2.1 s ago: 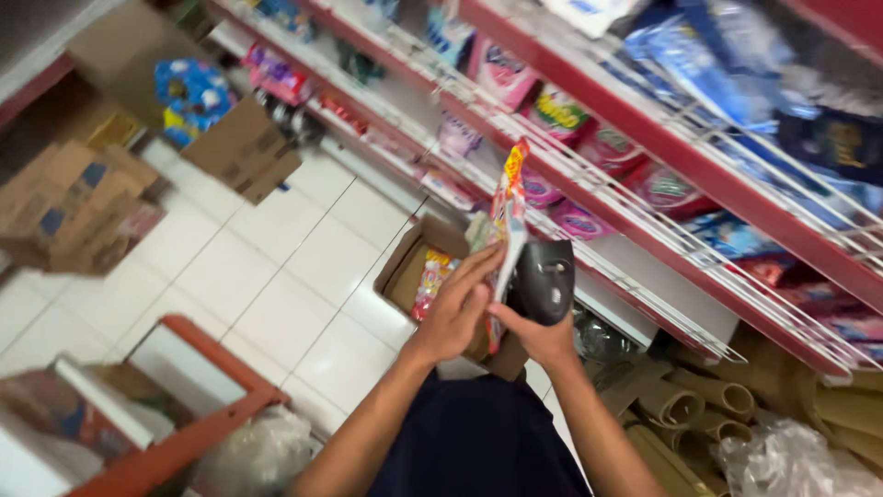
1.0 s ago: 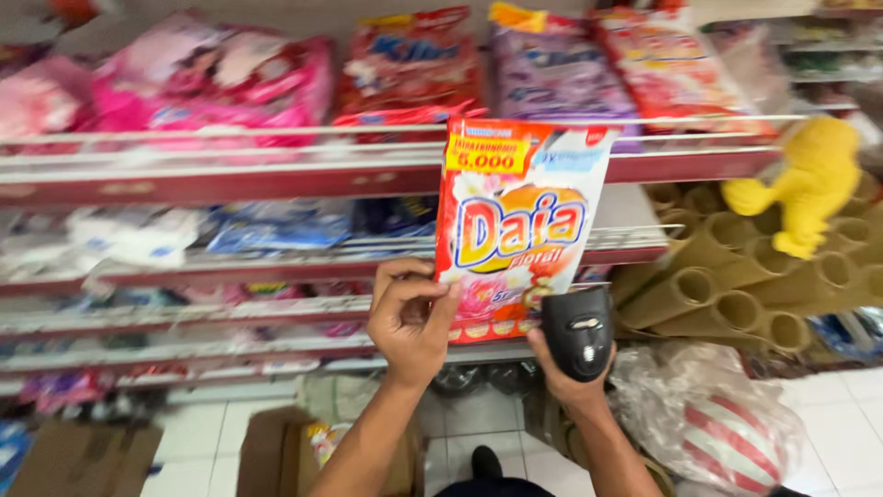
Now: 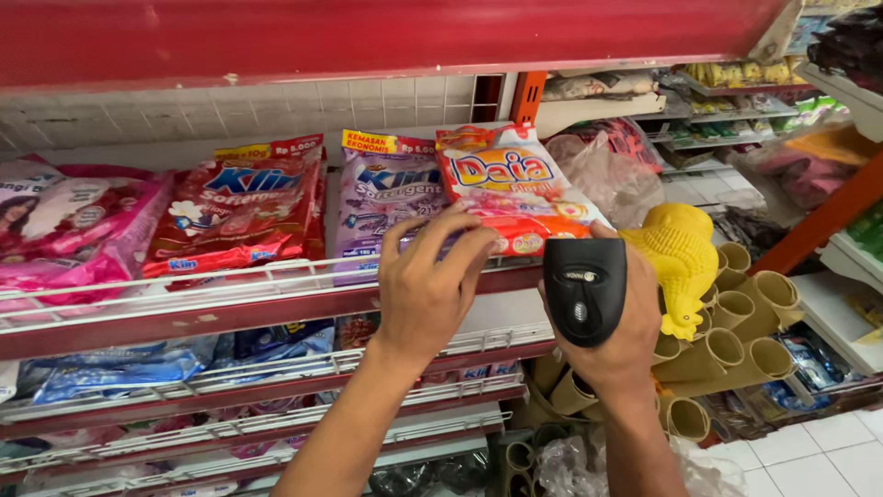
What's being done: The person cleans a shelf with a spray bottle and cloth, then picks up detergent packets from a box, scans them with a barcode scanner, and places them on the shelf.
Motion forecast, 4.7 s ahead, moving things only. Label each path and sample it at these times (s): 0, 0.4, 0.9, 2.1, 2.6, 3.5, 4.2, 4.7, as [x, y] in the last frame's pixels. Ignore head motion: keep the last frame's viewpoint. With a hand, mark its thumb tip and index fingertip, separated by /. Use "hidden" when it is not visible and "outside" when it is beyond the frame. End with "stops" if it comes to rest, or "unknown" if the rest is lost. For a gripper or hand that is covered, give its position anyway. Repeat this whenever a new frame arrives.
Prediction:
black handheld barcode scanner: [584, 289] [572, 266] [611, 315] outside outside outside outside outside
left hand: [494, 248]/[488, 232] [513, 270]/[499, 230] [500, 294]/[493, 264] outside outside outside outside outside
right hand: [545, 286]/[585, 242] [540, 283]/[585, 232] [539, 303]/[579, 266] outside outside outside outside outside

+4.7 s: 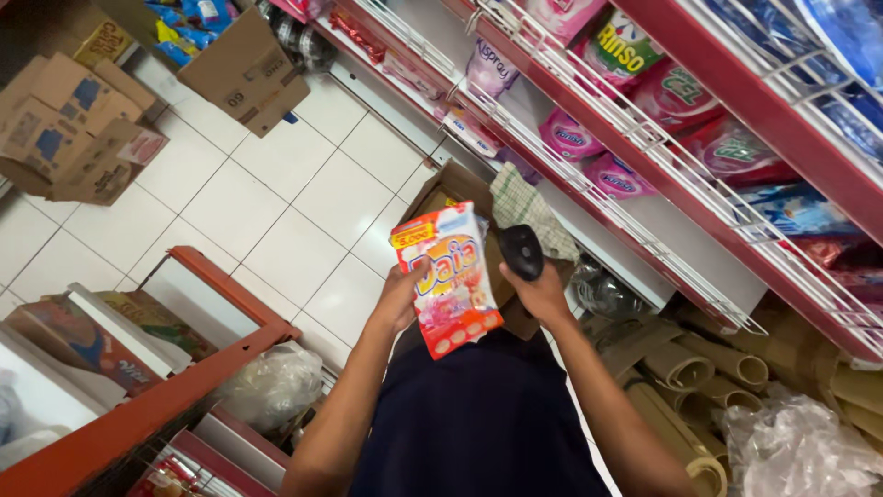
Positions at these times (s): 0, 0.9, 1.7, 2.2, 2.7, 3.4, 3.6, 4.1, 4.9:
black handheld barcode scanner: [520, 253] [469, 318] [500, 289] [487, 296] [456, 315] [468, 292] [434, 335] [560, 264] [421, 354]
orange and white Daia detergent packet: [447, 279] [458, 243] [435, 244] [452, 266] [454, 262] [437, 261] [446, 242] [409, 268] [416, 252]
green and white checked cloth: [530, 210] [497, 252] [445, 259] [460, 249] [444, 272] [467, 242] [431, 269] [520, 235] [413, 295]
left hand: [427, 258]/[437, 255] [424, 242]/[461, 243] [435, 249]/[437, 229] [446, 265]/[439, 227] [408, 245]/[447, 239] [384, 235]/[430, 224] [391, 231]/[439, 231] [349, 216]/[386, 210] [434, 214]/[452, 223]
right hand: [505, 267]/[512, 260] [477, 334]/[459, 277] [479, 309]/[490, 268] [489, 302]/[484, 268] [475, 309]/[438, 275] [475, 319]/[453, 248] [458, 347]/[418, 301] [536, 298]/[532, 231] [453, 359]/[409, 327]

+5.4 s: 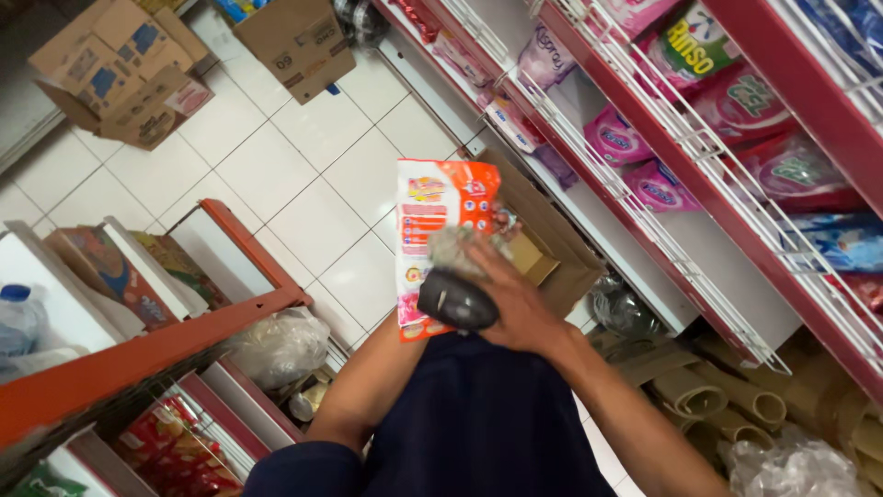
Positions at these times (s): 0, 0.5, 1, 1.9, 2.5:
black handheld barcode scanner: [457, 300] [530, 277] [571, 256] [544, 249] [540, 249]
orange and white Daia detergent packet: [444, 242] [450, 258] [426, 236] [473, 223] [449, 169]
green and white checked cloth: [459, 248] [532, 239] [559, 211] [561, 207] hidden
left hand: [472, 228]/[491, 216] [463, 244]/[479, 238] [458, 212]/[477, 206] [501, 208]/[527, 206] [435, 179]/[430, 157]
right hand: [469, 319]/[452, 270] [528, 303]/[537, 266] [543, 269]/[571, 249] [508, 259]/[524, 243] [517, 267]/[533, 252]

